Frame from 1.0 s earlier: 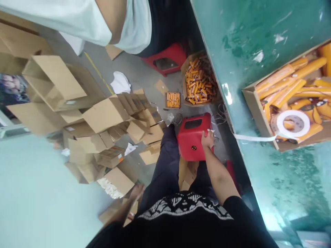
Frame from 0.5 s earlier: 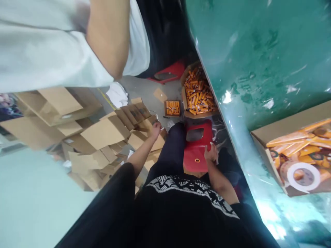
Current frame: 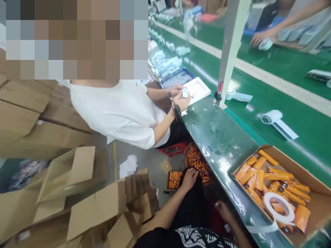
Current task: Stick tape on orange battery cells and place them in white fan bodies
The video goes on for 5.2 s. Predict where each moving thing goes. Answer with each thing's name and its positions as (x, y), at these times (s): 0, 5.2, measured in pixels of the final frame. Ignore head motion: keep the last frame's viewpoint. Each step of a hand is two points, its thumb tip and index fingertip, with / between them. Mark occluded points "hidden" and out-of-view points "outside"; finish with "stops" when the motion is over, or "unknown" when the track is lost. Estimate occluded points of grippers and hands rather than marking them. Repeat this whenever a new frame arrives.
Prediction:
left hand: (198, 174)/(198, 180) (196, 163)/(193, 164)
right hand: (213, 199)/(218, 204) (201, 179)/(204, 178)

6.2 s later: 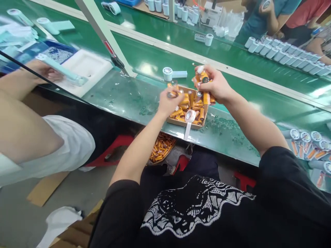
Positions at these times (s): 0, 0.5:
left hand: (184, 93)/(180, 94) (185, 109)/(183, 97)
right hand: (195, 88)/(193, 72) (191, 105)/(184, 97)

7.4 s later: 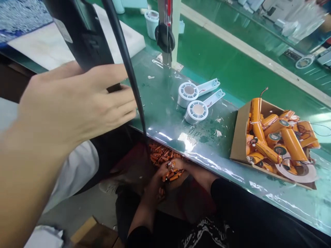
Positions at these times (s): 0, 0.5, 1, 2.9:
double handful of orange battery cells: hidden (174, 181) outside hidden
thin white tape roll with loose strip: (296, 169) (296, 169) (296, 169) (304, 188)

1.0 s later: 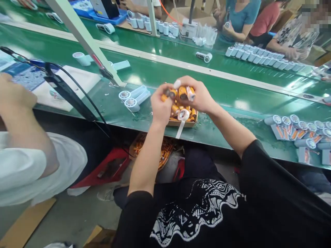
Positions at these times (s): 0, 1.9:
thin white tape roll with loose strip: (183, 115) (207, 126)
left hand: (171, 99)/(174, 91) (208, 134)/(207, 130)
right hand: (172, 101)/(169, 93) (197, 128)/(200, 124)

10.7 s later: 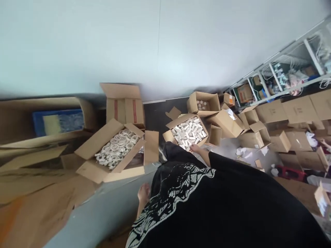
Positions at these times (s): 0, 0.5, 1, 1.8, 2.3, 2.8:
large white tape roll: hidden hidden hidden (130, 106) (115, 93) (134, 110)

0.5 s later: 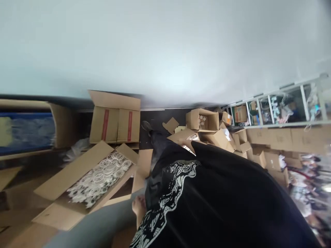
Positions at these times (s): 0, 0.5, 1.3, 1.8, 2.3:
cardboard carton with red stripes: (116, 123) (120, 122) (125, 122) (121, 123) (121, 124)
large white tape roll: hidden hidden (130, 114) (116, 99) (135, 124)

